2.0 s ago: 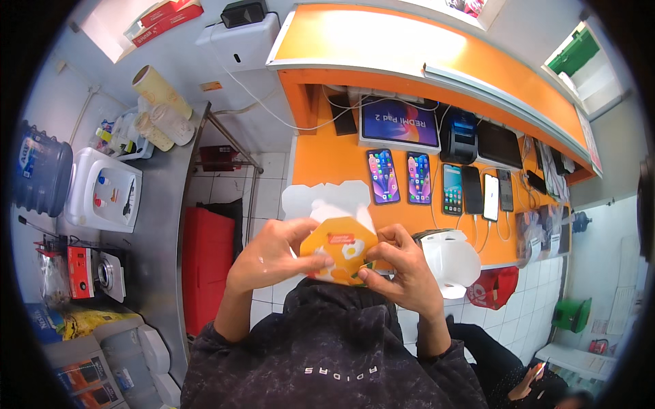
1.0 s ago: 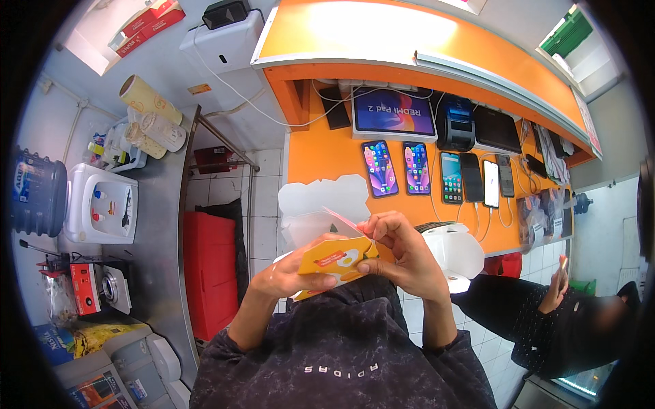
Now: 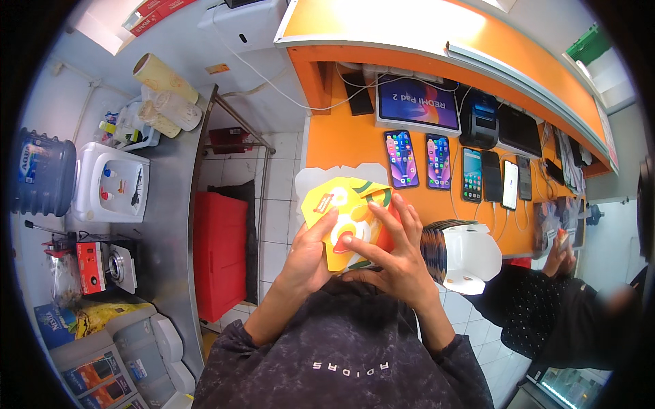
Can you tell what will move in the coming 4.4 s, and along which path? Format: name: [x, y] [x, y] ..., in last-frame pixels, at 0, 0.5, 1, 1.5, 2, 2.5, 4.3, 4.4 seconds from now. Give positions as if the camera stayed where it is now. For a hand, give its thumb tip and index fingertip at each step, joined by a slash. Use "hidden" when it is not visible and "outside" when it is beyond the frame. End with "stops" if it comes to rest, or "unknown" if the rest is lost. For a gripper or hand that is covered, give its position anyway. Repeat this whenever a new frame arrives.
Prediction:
colorful printed paper food box: [346, 223] [346, 223] [348, 219] [349, 221] [351, 212] [424, 206] [477, 267] [478, 267]
left hand: [331, 208]/[346, 196] [345, 232]/[346, 208] [346, 234]/[343, 205] [344, 244]/[347, 209] [347, 230]/[347, 200] [362, 298]/[325, 211] [463, 239]/[467, 230] [462, 238]/[466, 229]
right hand: [348, 278]/[344, 244] [357, 272]/[354, 253] [362, 252]/[374, 249] [366, 253]/[384, 249] [351, 257]/[391, 202] [453, 261]/[474, 204] [451, 279]/[465, 246] [450, 282]/[464, 246]

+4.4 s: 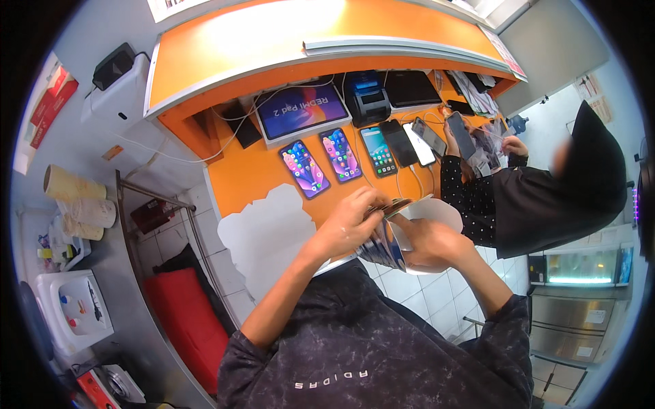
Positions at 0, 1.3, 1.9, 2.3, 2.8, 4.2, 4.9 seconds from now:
colorful printed paper food box: [423, 227] [423, 215] [418, 220] [402, 220] [415, 227] stops
colorful printed paper food box: [269, 239] [269, 239] [269, 239] [269, 239] [275, 237] [213, 212] [230, 231]
left hand: [387, 215]/[388, 204] [379, 212]/[384, 200] [381, 213]/[388, 196] [376, 213]/[365, 190] [266, 271]/[241, 261] [286, 249]/[255, 221] [311, 259]/[286, 222]
right hand: [398, 257]/[396, 219] [400, 254]/[389, 224] [390, 250]/[381, 236] [408, 232]/[407, 225] [303, 241]/[318, 212] [297, 243]/[279, 227] [306, 250]/[288, 227]

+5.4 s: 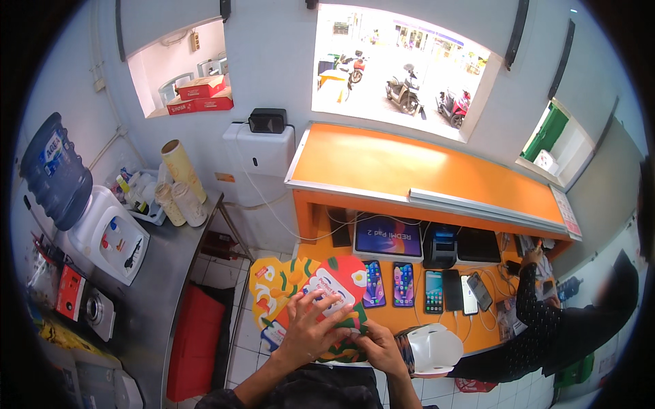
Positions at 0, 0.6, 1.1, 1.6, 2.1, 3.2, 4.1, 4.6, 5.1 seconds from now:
colorful printed paper food box: [309, 305] [313, 293] [329, 295] [327, 295] [329, 303] [336, 331] [333, 338] [360, 320] [330, 302]
left hand: [348, 332]/[349, 310] [347, 322]/[345, 302] [349, 325]/[352, 313] [344, 326]/[343, 319] [353, 338]/[349, 329] [337, 333]/[346, 324] [326, 325]/[340, 316] [339, 355]/[352, 337] [324, 321]/[329, 310]
right hand: [355, 337]/[345, 326] [357, 324]/[356, 316] [356, 329]/[355, 320] [361, 327]/[362, 313] [355, 330]/[358, 324] [363, 339]/[370, 326] [387, 333]/[389, 320] [375, 342]/[389, 316] [340, 345]/[338, 335]

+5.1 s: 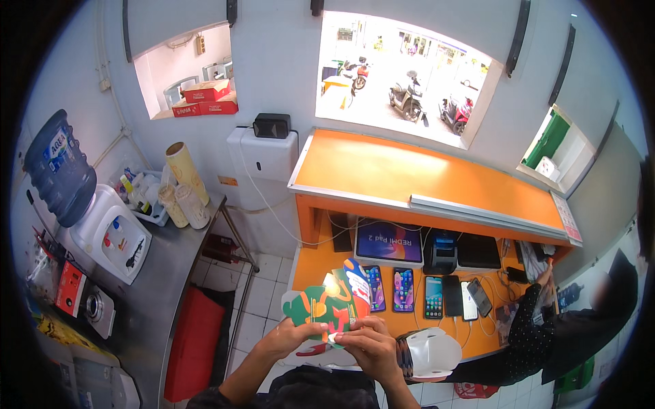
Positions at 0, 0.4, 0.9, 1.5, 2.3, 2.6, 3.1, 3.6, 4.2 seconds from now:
colorful printed paper food box: [330, 305] [332, 299] [334, 293] [340, 290] [342, 294] [345, 298] [347, 288] stops
left hand: [324, 324]/[329, 313] [330, 326]/[331, 307] [325, 313]/[327, 295] [325, 321]/[333, 303] [334, 319]/[342, 304] [345, 327]/[346, 305] [341, 320]/[340, 300] [338, 314]/[343, 297] [334, 319]/[335, 296]
right hand: [339, 347]/[337, 338] [333, 342]/[342, 335] [344, 328]/[357, 327] [349, 326]/[361, 327] [351, 325]/[362, 310] [355, 325]/[375, 300] [355, 327]/[362, 327] [359, 324]/[368, 324] [361, 323]/[368, 325]

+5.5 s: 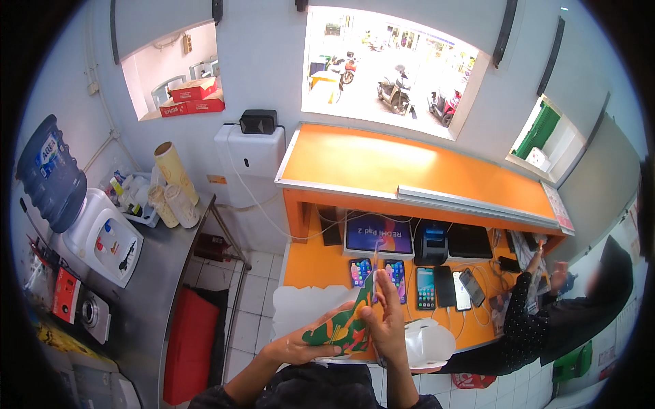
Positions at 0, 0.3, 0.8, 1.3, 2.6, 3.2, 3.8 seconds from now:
colorful printed paper food box: [348, 320] [335, 331] [338, 327] [334, 326] [339, 316] [340, 305] [332, 333]
left hand: [341, 352]/[345, 303] [277, 322]/[337, 296] [326, 331]/[342, 306] [322, 325]/[343, 309] [330, 328]/[337, 328] [335, 344]/[340, 339] [341, 329]/[338, 328]
right hand: [363, 307]/[380, 274] [336, 324]/[366, 280] [333, 325]/[355, 287] [340, 323]/[344, 298] [332, 342]/[339, 301] [333, 343]/[329, 321] [336, 332]/[331, 314]

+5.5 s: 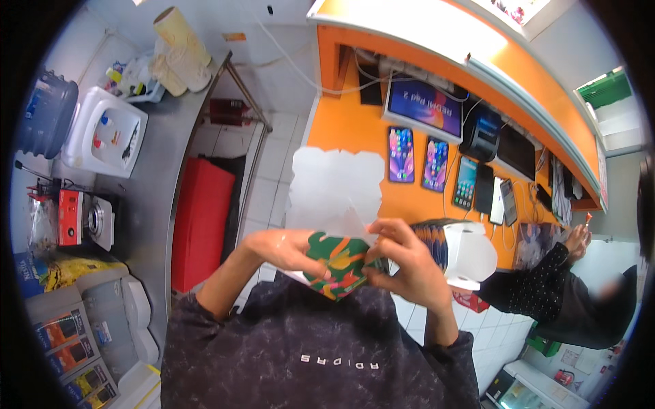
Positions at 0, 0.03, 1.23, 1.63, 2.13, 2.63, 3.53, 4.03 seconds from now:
colorful printed paper food box: [337, 260] [338, 260] [349, 245] [350, 244] [348, 206] [376, 164] [370, 179] [371, 193]
left hand: [327, 279]/[344, 268] [328, 279]/[346, 268] [342, 267]/[365, 233] [339, 269]/[364, 232] [345, 255]/[370, 220] [355, 265]/[351, 217] [366, 229]/[374, 185] [367, 229]/[378, 195]
right hand: [367, 275]/[370, 260] [369, 275]/[371, 261] [376, 253]/[374, 235] [371, 252]/[379, 216] [372, 230]/[391, 193] [397, 197]/[414, 173] [377, 227]/[369, 212] [375, 231]/[371, 215]

